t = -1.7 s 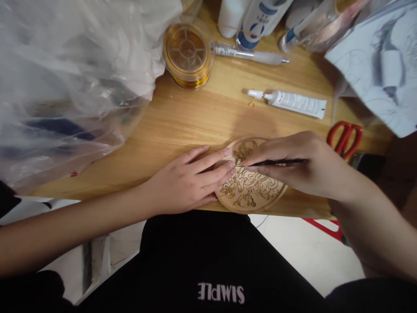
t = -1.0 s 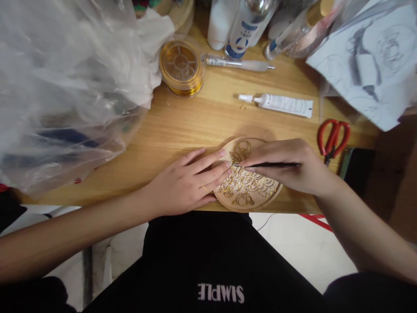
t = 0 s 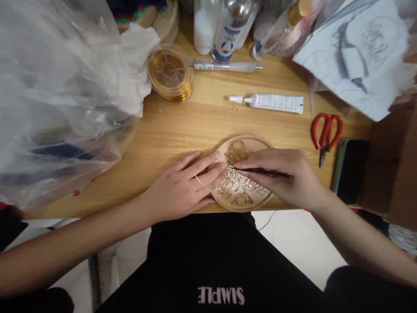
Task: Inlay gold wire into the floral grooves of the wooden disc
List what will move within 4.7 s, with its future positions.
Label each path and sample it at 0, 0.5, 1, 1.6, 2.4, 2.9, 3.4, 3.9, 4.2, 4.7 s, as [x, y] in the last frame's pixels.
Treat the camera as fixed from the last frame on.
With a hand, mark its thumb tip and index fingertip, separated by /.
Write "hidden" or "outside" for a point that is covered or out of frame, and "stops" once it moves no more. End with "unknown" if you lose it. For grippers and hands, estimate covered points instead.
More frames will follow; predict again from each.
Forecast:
round wooden disc with floral grooves: [243, 172] [243, 172] [243, 172] [243, 172] [243, 172] [243, 172] [243, 172] [241, 168] [234, 157] [237, 158]
black tweezers: [263, 171] [245, 204] [257, 228] [261, 306] outside outside [272, 291] [285, 245] [284, 244] [286, 250]
length of gold wire: [212, 177] [214, 179] [243, 215] outside outside outside [249, 288] [270, 228] [266, 224] [260, 230]
left hand: [216, 197]/[226, 174] [217, 198]/[227, 176] [215, 198]/[220, 190] [257, 287]/[246, 281] outside outside [249, 257]/[247, 263] [214, 207]/[224, 187] [226, 225]/[235, 209] [242, 223]/[249, 213]
right hand: [244, 175]/[236, 172] [229, 197]/[224, 183] [248, 226]/[231, 219] outside/[239, 302] outside outside [248, 277]/[248, 288] [268, 231]/[261, 245] [265, 235]/[263, 243] [259, 241]/[259, 248]

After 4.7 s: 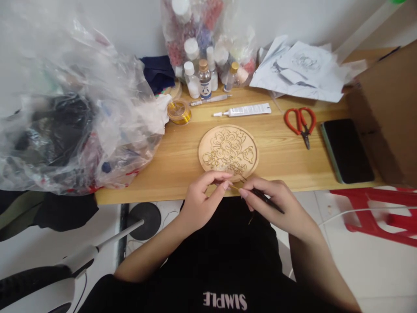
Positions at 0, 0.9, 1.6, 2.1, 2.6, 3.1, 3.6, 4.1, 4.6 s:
black tweezers: [266, 199] [251, 180] [247, 179] stops
length of gold wire: [242, 187] [236, 168] [233, 168] stops
left hand: [228, 183]/[233, 176] [208, 160]/[220, 153] [210, 173]/[218, 172] [211, 172]/[217, 171] [211, 173]/[218, 170] [212, 172]/[216, 172] stops
right hand: [242, 194]/[247, 204] [239, 172]/[237, 173] [236, 170]/[236, 176] [238, 170]/[237, 177] stops

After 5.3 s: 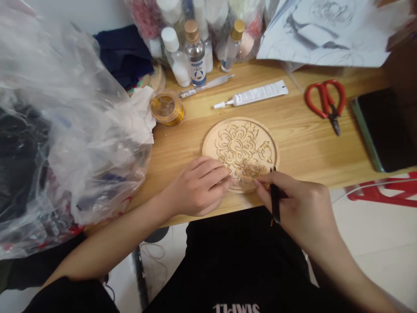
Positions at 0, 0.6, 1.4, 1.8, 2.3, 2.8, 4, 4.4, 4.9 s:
black tweezers: [274, 196] [270, 193] [270, 195] [270, 195] [304, 193] [371, 186] [297, 130] stops
length of gold wire: [252, 179] [252, 178] [252, 178] [252, 178] [271, 167] [327, 153] [276, 89] [239, 95] [227, 100]
red-handled scissors: [327, 104] [327, 104] [327, 104] [327, 104] [327, 104] [327, 104] [372, 82] hidden [275, 60]
left hand: [226, 186]/[232, 184] [225, 183]/[229, 181] [226, 179]/[226, 179] [225, 178]/[225, 180] [231, 166]/[234, 171] [292, 154]/[290, 164] [239, 92]/[242, 105] [226, 101]/[230, 108] [222, 103]/[227, 110]
right hand: [260, 180]/[260, 188] [258, 180]/[256, 184] [259, 180]/[258, 187] [261, 179]/[259, 186] [280, 174]/[279, 178] [337, 164]/[335, 166] [371, 72]/[374, 81] unknown

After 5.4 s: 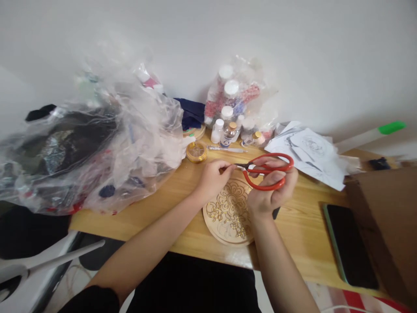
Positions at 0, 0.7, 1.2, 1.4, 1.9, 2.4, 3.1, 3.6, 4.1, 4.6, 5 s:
length of gold wire: [235, 167] [235, 166] [235, 166] [235, 166] [235, 168] [236, 168] [232, 167] [233, 165] [234, 165] [239, 168] [312, 267]
red-handled scissors: [264, 170] [259, 168] [256, 171] [254, 171] [247, 173] [245, 175] [264, 169] hidden [331, 230] [368, 264] [368, 264]
left hand: [234, 166]/[236, 170] [233, 167]/[236, 170] [234, 167]/[236, 171] [234, 168]/[236, 171] [235, 168]/[235, 173] [235, 168]/[236, 174] [237, 165]/[232, 164] [235, 166]/[231, 162] [235, 166]/[232, 160] [238, 167]/[235, 164] [308, 268]/[312, 272]
right hand: [278, 172]/[266, 165] [273, 170]/[263, 165] [267, 171]/[259, 165] [264, 171]/[257, 165] [260, 170]/[253, 166] [258, 167]/[251, 167] [268, 163]/[253, 165] [301, 164]/[281, 166] [312, 205]/[312, 214] [285, 197]/[283, 200] [306, 281]/[324, 278]

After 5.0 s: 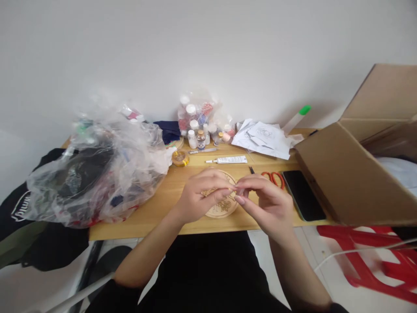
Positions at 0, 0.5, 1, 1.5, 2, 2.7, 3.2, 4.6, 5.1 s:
length of gold wire: [235, 190] [248, 225] [252, 236] [251, 232] [246, 220] [241, 210] [236, 201] [205, 209] [210, 207]
left hand: [232, 190]/[237, 193] [242, 227]/[254, 229] [250, 239]/[265, 242] [248, 234]/[255, 238] [246, 225]/[254, 231] [238, 209]/[244, 226] [233, 203]/[239, 209] [199, 219]/[204, 211] [202, 217]/[206, 209]
right hand: [235, 198]/[235, 190] [247, 225]/[251, 220] [251, 239]/[258, 236] [249, 234]/[254, 228] [246, 222]/[249, 220] [243, 213]/[245, 211] [239, 198]/[241, 202] [212, 208]/[212, 211] [216, 207]/[216, 213]

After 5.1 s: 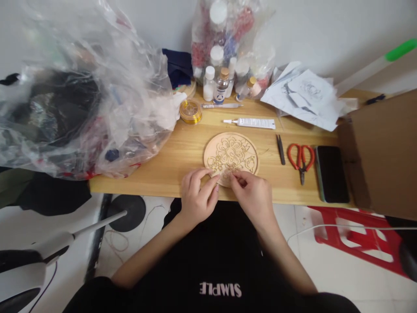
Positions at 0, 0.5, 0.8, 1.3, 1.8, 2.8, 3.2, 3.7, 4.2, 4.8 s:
black tweezers: [281, 150] [281, 150] [281, 150] [281, 150] [281, 150] [284, 142] [288, 176] [282, 200] [307, 189] [251, 193]
length of gold wire: [223, 176] [225, 177] [226, 174] [224, 176] [225, 176] hidden hidden hidden hidden [227, 166]
left hand: [215, 185]/[220, 177] [226, 192]/[227, 177] [226, 190]/[227, 176] [222, 187]/[222, 175] [221, 188]/[224, 177] [217, 189]/[223, 179] [218, 189]/[220, 178] [218, 189]/[221, 181] [216, 187]/[220, 178] [214, 170]/[222, 168]
right hand: [231, 176]/[230, 182] [287, 160]/[283, 156] [291, 163]/[286, 159] [289, 163]/[284, 160] [284, 163]/[280, 159] [277, 140]/[283, 140] [282, 173]/[279, 165] [276, 194]/[277, 179] [285, 186]/[285, 177] [244, 184]/[241, 176]

